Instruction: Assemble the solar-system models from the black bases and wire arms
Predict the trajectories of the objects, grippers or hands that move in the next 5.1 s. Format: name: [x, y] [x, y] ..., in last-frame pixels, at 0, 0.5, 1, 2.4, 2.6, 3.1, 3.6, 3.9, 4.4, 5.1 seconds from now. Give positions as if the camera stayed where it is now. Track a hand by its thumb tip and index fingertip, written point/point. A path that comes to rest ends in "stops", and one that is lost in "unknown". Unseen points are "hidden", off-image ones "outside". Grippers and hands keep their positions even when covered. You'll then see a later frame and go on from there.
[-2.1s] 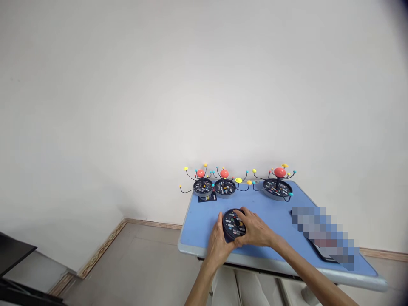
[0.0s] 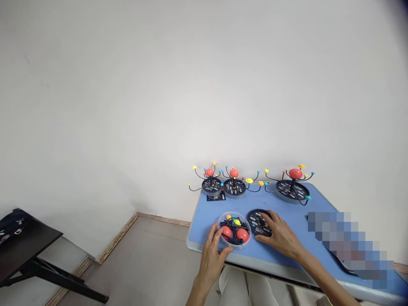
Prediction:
short black ring-ended rod: hidden hidden hidden [263, 256] [265, 256] [271, 261] stops
left hand: [226, 246]/[223, 228] [238, 244]/[221, 216] [237, 245]/[219, 217] [235, 238]/[217, 217] [234, 237]/[217, 216] [236, 236]/[217, 215] [233, 236]/[217, 216] [233, 237]/[219, 218] [234, 239]/[221, 219] [224, 229]/[232, 228]
right hand: [259, 234]/[258, 215] [248, 220]/[245, 223] [229, 227]/[231, 222] [260, 243]/[261, 257] [262, 244]/[264, 259] [267, 248]/[268, 261] [269, 250]/[268, 262] [268, 249]/[267, 260] [268, 249]/[268, 263] [270, 248]/[270, 262]

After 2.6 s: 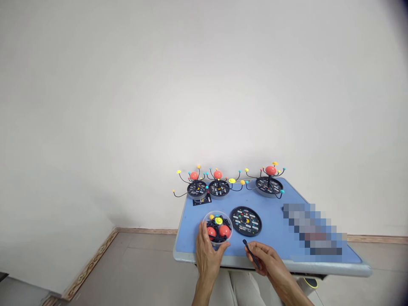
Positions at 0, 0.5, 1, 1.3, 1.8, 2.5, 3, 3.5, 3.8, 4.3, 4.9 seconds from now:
short black ring-ended rod: [251, 254] [256, 257] [256, 259] [256, 259] [256, 259] [258, 257] [219, 215] hidden hidden hidden hidden
black centre post: hidden hidden hidden hidden hidden hidden hidden [208, 223] [230, 228] [239, 241] [245, 248]
left hand: [222, 239]/[204, 221] [223, 238]/[204, 220] [221, 238]/[204, 220] [221, 240]/[206, 222] [222, 242]/[207, 223] [211, 233]/[219, 231] [211, 236]/[215, 241] [210, 227]/[213, 227] [228, 230]/[229, 236] [240, 253]/[236, 237] [243, 257]/[247, 261]
right hand: [246, 242]/[249, 257] [252, 246]/[253, 258] [253, 247]/[254, 259] [253, 247]/[252, 258] [253, 247]/[254, 260] [254, 245]/[255, 259] [216, 215]/[218, 220] [222, 218]/[219, 222] [229, 228]/[227, 230] [244, 231]/[243, 240] [248, 246]/[246, 245]

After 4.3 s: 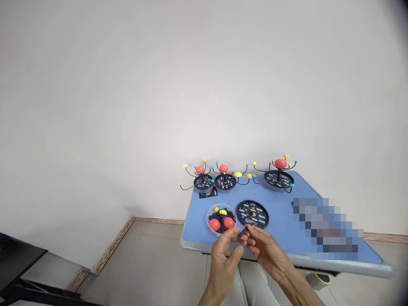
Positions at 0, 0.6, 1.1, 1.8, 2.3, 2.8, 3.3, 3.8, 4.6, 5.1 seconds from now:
black centre post: [242, 233] [249, 240] [256, 245] [264, 207] [254, 206] [253, 207] [254, 207] [254, 211] stops
left hand: [243, 245]/[240, 229] [246, 249]/[251, 253] [257, 249]/[256, 263] [234, 230]/[233, 226] [253, 231]/[248, 218] [253, 230]/[247, 219] [254, 231]/[248, 220] [254, 232]/[250, 221] [257, 231]/[248, 221] [238, 239]/[237, 227]
right hand: [247, 224]/[248, 232] [252, 239]/[250, 237] [267, 242]/[254, 243] [259, 207]/[259, 210] [251, 207]/[251, 210] [252, 211]/[250, 212] [250, 211]/[254, 215] [252, 213]/[257, 219] [251, 213]/[255, 220] [236, 209]/[236, 216]

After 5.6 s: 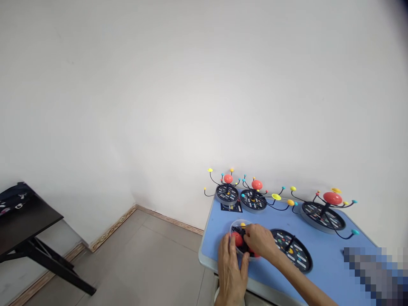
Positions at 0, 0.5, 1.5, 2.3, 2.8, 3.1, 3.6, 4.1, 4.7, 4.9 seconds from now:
curved black wire arm: hidden [251, 223] [318, 302] outside [324, 305] [314, 301] [289, 292] [286, 304] outside outside
black ring-ended arm connector: hidden hidden hidden hidden hidden [243, 210] [277, 263] [264, 265] [271, 272] [267, 279]
left hand: [241, 252]/[233, 234] [241, 252]/[234, 235] [236, 234]/[239, 235] [240, 232]/[243, 232] [250, 231]/[247, 223] [237, 226]/[240, 230] [281, 267]/[279, 266] [269, 266]/[269, 269] [273, 277]/[274, 274] [273, 284]/[269, 273]
right hand: [245, 232]/[247, 236] [254, 230]/[259, 237] [316, 295]/outside outside outside [320, 305]/outside [294, 293]/[289, 303] [294, 296]/outside outside outside

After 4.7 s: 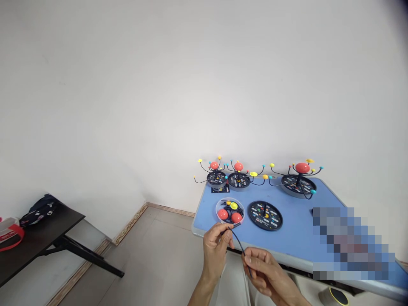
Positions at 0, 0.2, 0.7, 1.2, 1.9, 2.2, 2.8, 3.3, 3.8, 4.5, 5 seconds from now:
curved black wire arm: [243, 251] [256, 245] [274, 242] [277, 246] [287, 252] [285, 251] [280, 250] [275, 245] [272, 249] [274, 243] [273, 239]
black ring-ended arm connector: [231, 227] [228, 231] [236, 249] [243, 258] [246, 256] [244, 255] [243, 253] [235, 249] [236, 249] [240, 251] [244, 250]
left hand: [231, 229]/[235, 228] [229, 232]/[232, 229] [234, 254]/[236, 251] [241, 262]/[243, 258] [241, 260]/[243, 253] [238, 258]/[240, 250] [237, 250]/[239, 248] [229, 247]/[229, 247] [230, 247]/[229, 247] [234, 249]/[233, 250] [239, 251]/[240, 251]
right hand: [243, 254]/[250, 267] [252, 244]/[253, 257] [256, 245]/[253, 249] [257, 246]/[253, 249] [264, 250]/[259, 253] [261, 249]/[257, 255] [258, 250]/[255, 260] [264, 245]/[262, 250] [261, 245]/[260, 255] [259, 244]/[256, 253] [259, 240]/[258, 250]

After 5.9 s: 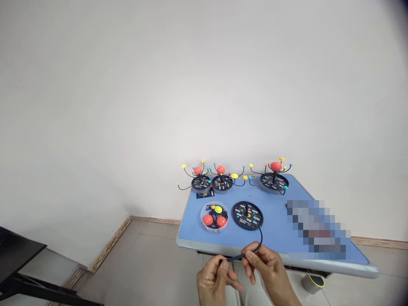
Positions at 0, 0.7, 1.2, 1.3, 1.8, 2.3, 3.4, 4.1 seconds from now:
curved black wire arm: [258, 247] [280, 211] [288, 199] [287, 199] [284, 199] [284, 199] [285, 203] [286, 204]
black ring-ended arm connector: [231, 259] [251, 219] [251, 205] stops
left hand: [226, 258]/[231, 266] [251, 216]/[253, 221] [252, 203]/[245, 199] [250, 204]/[245, 200] [245, 204]/[249, 202] [245, 206]/[251, 203] [247, 209]/[251, 209] [247, 209]/[252, 209]
right hand: [244, 251]/[244, 260] [269, 228]/[255, 223] [264, 204]/[260, 211] [263, 204]/[259, 211] [262, 205]/[254, 208] [257, 204]/[252, 207] [256, 203]/[250, 209] [252, 202]/[249, 210]

